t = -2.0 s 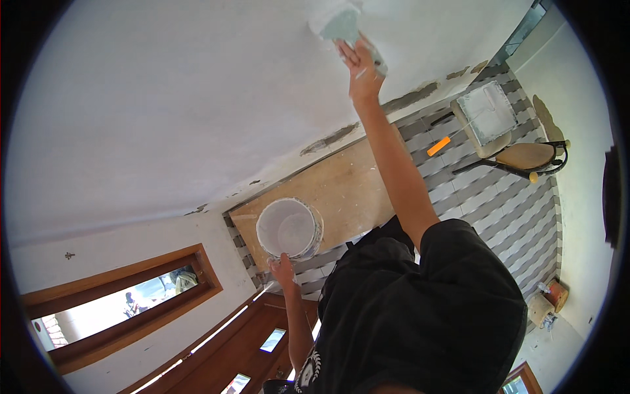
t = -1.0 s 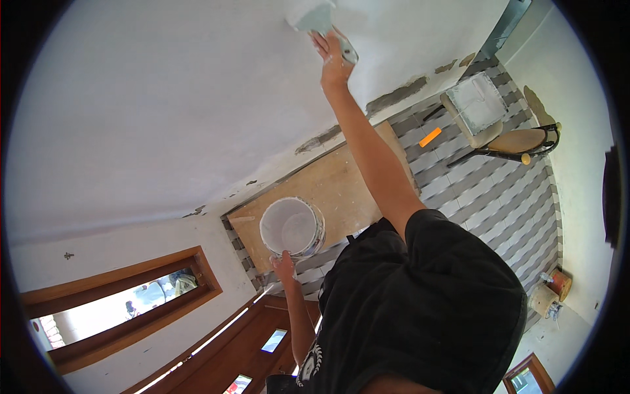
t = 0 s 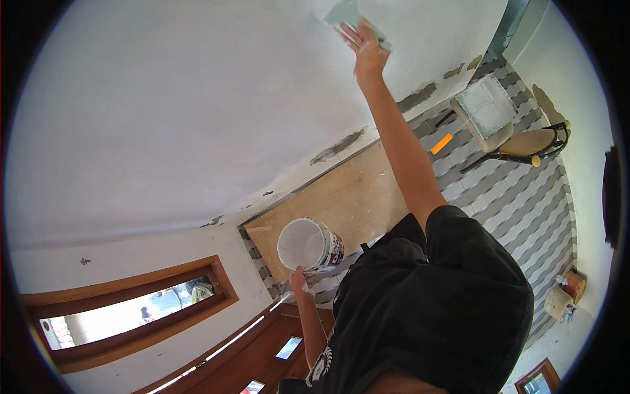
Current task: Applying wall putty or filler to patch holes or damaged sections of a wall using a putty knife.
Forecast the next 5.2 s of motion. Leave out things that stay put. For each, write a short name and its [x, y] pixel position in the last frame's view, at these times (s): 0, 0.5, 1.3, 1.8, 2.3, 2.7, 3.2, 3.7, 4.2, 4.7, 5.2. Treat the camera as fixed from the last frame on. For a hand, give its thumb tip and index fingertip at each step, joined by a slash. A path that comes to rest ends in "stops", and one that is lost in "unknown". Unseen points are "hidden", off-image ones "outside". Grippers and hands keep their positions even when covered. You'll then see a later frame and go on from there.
white plastic bucket with blue label: [308, 246] [311, 247] [309, 248] [305, 257] [306, 254] [310, 261] [310, 271] [312, 265] [318, 269] [329, 269] [360, 280]
wide pale green putty brush: [345, 15] [375, 61] [334, 27] [355, 80] [316, 32] [323, 47] [333, 78] [277, 24] [311, 55] [350, 171] [408, 242]
left hand: [300, 266]/[301, 269] [301, 266]/[303, 268] [302, 270]/[305, 270] [299, 279]/[300, 281] [298, 277]/[300, 277] [305, 283]/[305, 284] [306, 293]/[304, 293] [307, 286]/[304, 285] [314, 289]/[312, 291] [322, 287]/[314, 290] [354, 295]/[338, 295]
right hand: [363, 27]/[359, 22] [383, 66]/[381, 64] [350, 41]/[344, 36] [363, 85]/[362, 84] [330, 28]/[328, 29] [339, 62]/[333, 57] [337, 82]/[335, 82] [293, 25]/[289, 30] [323, 65]/[321, 64] [372, 168]/[362, 165] [434, 234]/[426, 235]

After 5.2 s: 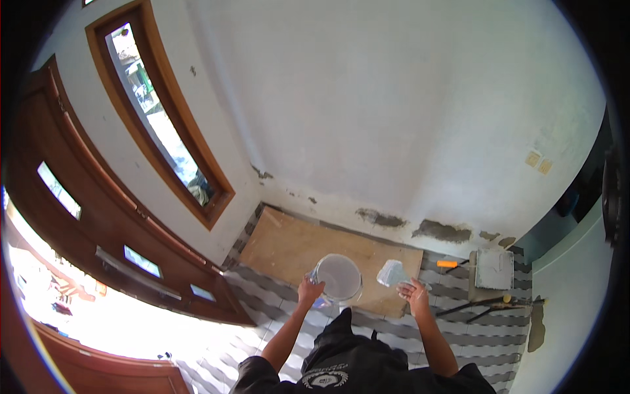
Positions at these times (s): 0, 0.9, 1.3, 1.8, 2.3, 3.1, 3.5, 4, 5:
white plastic bucket with blue label: [337, 279] [337, 292] [333, 283] [318, 264] [312, 248] [337, 230] [332, 235] [335, 222] [317, 250]
wide pale green putty brush: [394, 275] [385, 299] [344, 277] [326, 264] [315, 256] [340, 234] [339, 237] [354, 198] [352, 188]
left hand: [323, 283]/[309, 277] [314, 298]/[305, 290] [315, 285]/[307, 273] [319, 264]/[312, 252] [307, 252]/[303, 244] [325, 232]/[322, 230] [322, 236]/[319, 235] [329, 225]/[325, 226] [309, 252]/[304, 252]
right hand: [415, 281]/[407, 281] [408, 307]/[396, 308] [339, 282]/[343, 278] [316, 281]/[321, 282] [323, 253]/[319, 254] [348, 240]/[345, 241] [344, 244]/[341, 244] [357, 203]/[355, 202] [355, 190]/[353, 189]

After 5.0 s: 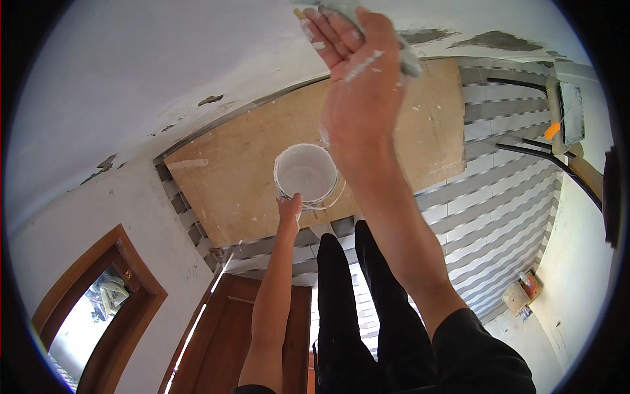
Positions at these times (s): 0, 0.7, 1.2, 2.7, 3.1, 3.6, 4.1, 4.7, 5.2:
white plastic bucket with blue label: [305, 174] [309, 188] [316, 183] [320, 189] [317, 190] [309, 193] [295, 203] stops
wide pale green putty brush: [346, 9] [366, 33] [421, 32] [422, 31] [405, 11] [309, 58] [292, 18] outside [320, 13]
left hand: [299, 196]/[287, 196] [302, 207]/[294, 208] [308, 205]/[298, 203] [312, 211]/[301, 211] [308, 214]/[301, 215] [302, 217]/[295, 218] [288, 228]/[282, 228] stops
right hand: [375, 14]/[347, 10] [387, 36]/[378, 38] [453, 64]/[434, 52] [438, 38]/[421, 29] [429, 12]/[407, 11] [337, 64]/[327, 66] [319, 41]/[303, 31] outside [345, 4]/[328, 3]

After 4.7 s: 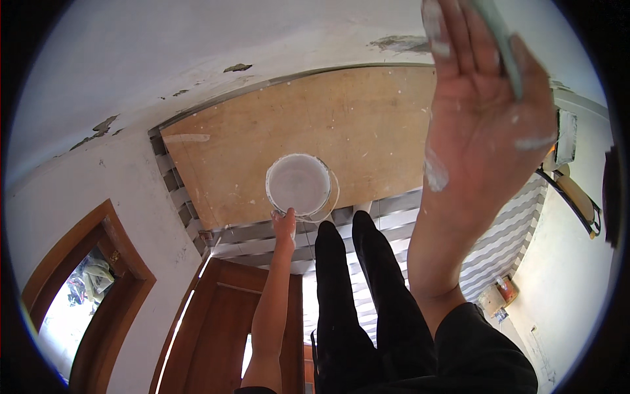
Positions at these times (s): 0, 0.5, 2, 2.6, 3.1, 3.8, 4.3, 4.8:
white plastic bucket with blue label: [298, 185] [300, 188] [291, 192] [269, 182] [284, 192] [266, 202] [265, 169] [273, 190]
wide pale green putty brush: [493, 25] [430, 20] [367, 25] [284, 186] [284, 180] [272, 209] [306, 124] [308, 28]
left hand: [289, 210]/[283, 211] [294, 212]/[287, 211] [279, 218]/[275, 217] [251, 209]/[245, 204] [268, 212]/[258, 208] [250, 220]/[243, 215] [246, 197]/[239, 193] [256, 212]/[250, 210]
right hand: [519, 48]/[487, 23] [459, 25]/[436, 14] [389, 41]/[378, 35] [293, 201]/[294, 187] [278, 197]/[286, 193] [292, 202]/[294, 208] [350, 142]/[328, 148] [344, 55]/[328, 41]

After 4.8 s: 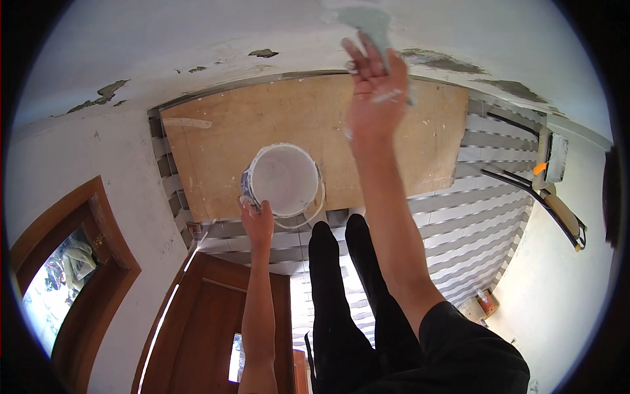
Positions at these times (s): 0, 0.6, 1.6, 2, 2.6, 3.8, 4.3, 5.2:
white plastic bucket with blue label: [282, 180] [278, 194] [286, 199] [288, 197] [281, 204] [269, 191] [286, 196] [299, 194]
wide pale green putty brush: [367, 22] [349, 30] [439, 29] [348, 48] [416, 16] [276, 187] [271, 197] [292, 185]
left hand: [262, 202]/[255, 200] [262, 216]/[251, 210] [270, 221]/[261, 217] [274, 219]/[266, 216] [267, 227]/[256, 221] [243, 220]/[239, 220] [255, 223]/[251, 219] [269, 214]/[266, 211]
right hand: [399, 53]/[381, 38] [368, 39]/[358, 37] [469, 21]/[438, 7] [369, 64]/[356, 59] [439, 56]/[407, 27] [286, 204]/[285, 187] [285, 209]/[283, 208] [313, 198]/[308, 190]

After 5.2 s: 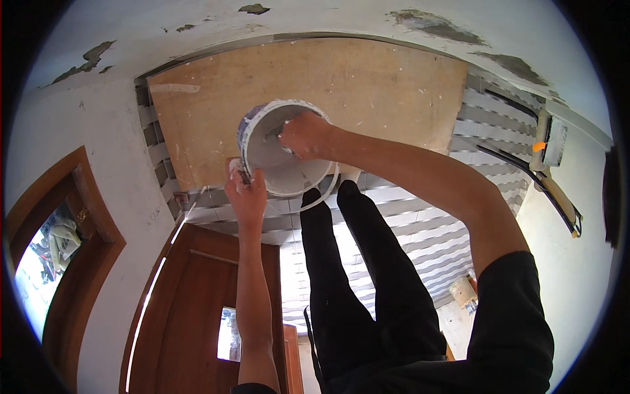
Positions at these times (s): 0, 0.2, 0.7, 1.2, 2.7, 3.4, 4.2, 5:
white plastic bucket with blue label: [286, 148] [285, 144] [285, 151] [288, 159] [314, 164] [317, 170] [276, 112] [258, 87]
wide pale green putty brush: [280, 140] [281, 142] [280, 149] [273, 156] [308, 162] [302, 156] [313, 126] [284, 90]
left hand: [254, 169]/[250, 166] [251, 166]/[248, 164] [250, 170]/[247, 169] [254, 173]/[250, 171] [293, 162]/[286, 142] [291, 164]/[284, 149] [241, 137]/[234, 134] [225, 113]/[220, 115]
right hand: [302, 154]/[296, 145] [298, 155]/[294, 144] [283, 159]/[278, 149] [275, 171]/[272, 161] [317, 177]/[316, 165] [297, 171]/[306, 164] [354, 134]/[342, 134] [321, 120]/[318, 122]

